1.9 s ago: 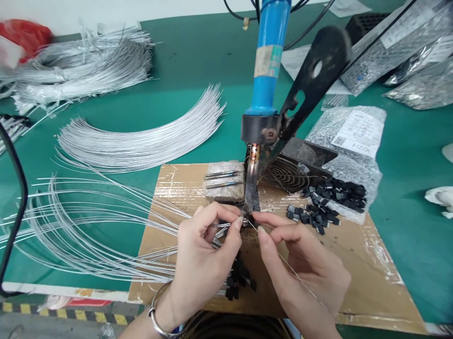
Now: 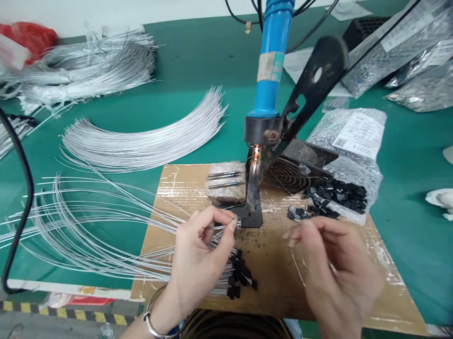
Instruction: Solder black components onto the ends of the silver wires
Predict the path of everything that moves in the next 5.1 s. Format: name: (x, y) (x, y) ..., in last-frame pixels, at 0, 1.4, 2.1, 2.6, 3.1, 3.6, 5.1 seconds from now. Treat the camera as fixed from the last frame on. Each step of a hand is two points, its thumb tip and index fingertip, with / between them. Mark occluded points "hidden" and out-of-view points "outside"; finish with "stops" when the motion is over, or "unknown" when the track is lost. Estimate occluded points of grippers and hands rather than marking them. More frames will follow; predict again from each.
thin solder wire: (297, 267) (354, 246) (359, 259) (294, 279) (288, 277) (291, 277) (295, 271)
pair of silver wires: hidden (137, 165) (127, 198) (144, 213) (144, 214) (147, 211) (149, 211)
left hand: (230, 223)/(233, 233) (177, 145)/(174, 149) (182, 224)/(175, 230) (199, 241)/(190, 249) (210, 245)/(214, 237) (245, 248)/(238, 261) (239, 244)/(237, 259)
right hand: (305, 228)/(301, 230) (359, 230)/(339, 234) (351, 244)/(330, 250) (250, 257)/(255, 274) (255, 257)/(257, 275) (258, 249)/(257, 267) (256, 246)/(248, 253)

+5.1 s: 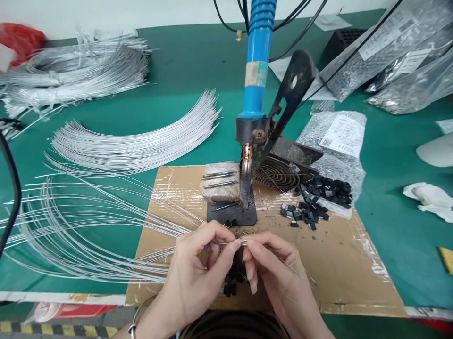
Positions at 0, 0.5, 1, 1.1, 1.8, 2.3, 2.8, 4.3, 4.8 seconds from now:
thin solder wire: (287, 263) (287, 265) (287, 263) (286, 263) (285, 259) (283, 261) (284, 259) (336, 268) (308, 262)
small black component: hidden hidden hidden hidden hidden hidden hidden (294, 227) (261, 238)
left hand: (234, 241)/(233, 255) (234, 242)/(232, 256) (233, 240)/(234, 256) (233, 240)/(234, 256) (233, 237)/(232, 247) (234, 239)/(236, 249) (236, 243)/(237, 253) (234, 233)/(237, 239) (237, 235)/(238, 245)
right hand: (250, 242)/(243, 249) (252, 243)/(244, 253) (251, 241)/(244, 253) (250, 241)/(244, 253) (254, 236)/(242, 237) (248, 240)/(241, 247) (251, 241)/(247, 252) (294, 228)/(300, 227) (265, 234)/(259, 232)

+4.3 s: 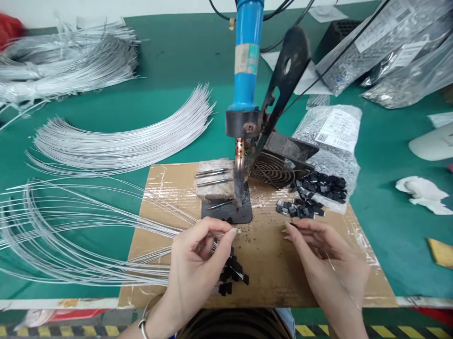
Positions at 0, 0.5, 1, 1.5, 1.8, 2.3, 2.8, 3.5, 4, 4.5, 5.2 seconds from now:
thin solder wire: (331, 265) (303, 261) (293, 265) (290, 259) (291, 259) (286, 263) (283, 252) stops
pair of silver wires: (133, 215) (136, 216) (138, 214) (137, 213) (137, 211) (139, 206) (138, 204) (139, 204) (138, 203) stops
small black component: (290, 224) (256, 237) (245, 242) (247, 238) (247, 231) (245, 222) (241, 214) stops
left hand: (229, 232)/(232, 238) (232, 235)/(233, 244) (238, 240)/(238, 252) (239, 235)/(241, 246) (238, 230)/(238, 238) (238, 223)/(237, 231) (233, 214)/(232, 220) stops
right hand: (290, 225)/(295, 223) (260, 233)/(254, 231) (249, 237)/(243, 232) (269, 233)/(248, 228) (281, 231)/(271, 234) (265, 233)/(269, 253) (258, 225)/(266, 243) stops

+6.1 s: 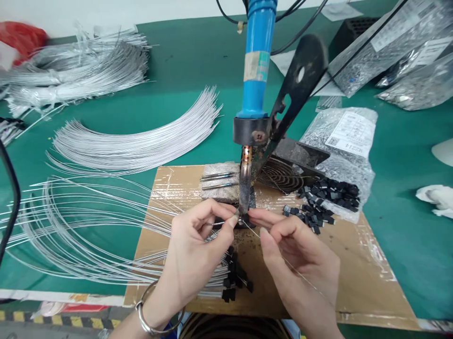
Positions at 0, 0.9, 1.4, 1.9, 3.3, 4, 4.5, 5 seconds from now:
thin solder wire: (289, 265) (288, 266) (287, 265) (287, 265) (284, 268) (283, 268) (302, 279) hidden
small black component: (244, 218) (244, 219) (245, 220) (244, 221) (244, 221) (245, 222) (242, 224) (225, 228)
left hand: (236, 220)/(237, 226) (236, 220)/(236, 228) (237, 220)/(238, 228) (236, 220)/(237, 229) (235, 221)/(240, 230) (235, 222)/(239, 232) (229, 223)/(231, 233) (197, 211)/(200, 212)

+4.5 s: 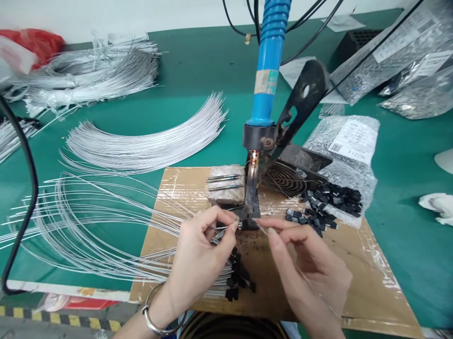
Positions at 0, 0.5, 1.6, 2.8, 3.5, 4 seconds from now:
thin solder wire: (304, 278) hidden (350, 253) (361, 271) (292, 272) (294, 273)
small black component: (247, 224) (230, 228) hidden hidden hidden hidden
pair of silver wires: hidden hidden (131, 166) (128, 202) (142, 216) (146, 220)
left hand: (234, 223)/(236, 232) (204, 211)/(206, 212) (169, 150)/(167, 156) (171, 211)/(166, 218) (197, 234)/(194, 241) (199, 240)/(195, 246)

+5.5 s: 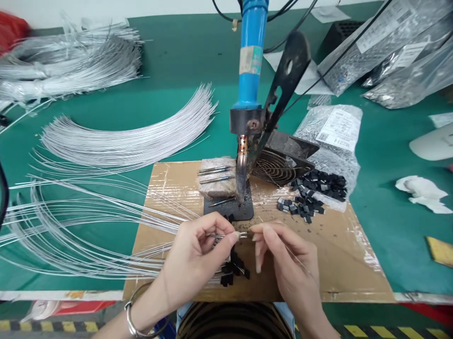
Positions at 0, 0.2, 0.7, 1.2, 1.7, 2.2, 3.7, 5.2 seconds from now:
left hand: (239, 233)/(233, 243) (241, 234)/(234, 243) (240, 236)/(234, 250) (238, 235)/(233, 251) (238, 237)/(234, 252) (238, 237)/(237, 248) stops
right hand: (264, 228)/(253, 231) (251, 236)/(241, 233) (248, 236)/(242, 245) (249, 237)/(243, 244) (250, 238)/(246, 250) (250, 236)/(242, 244) (259, 232)/(244, 231) (252, 237)/(248, 247)

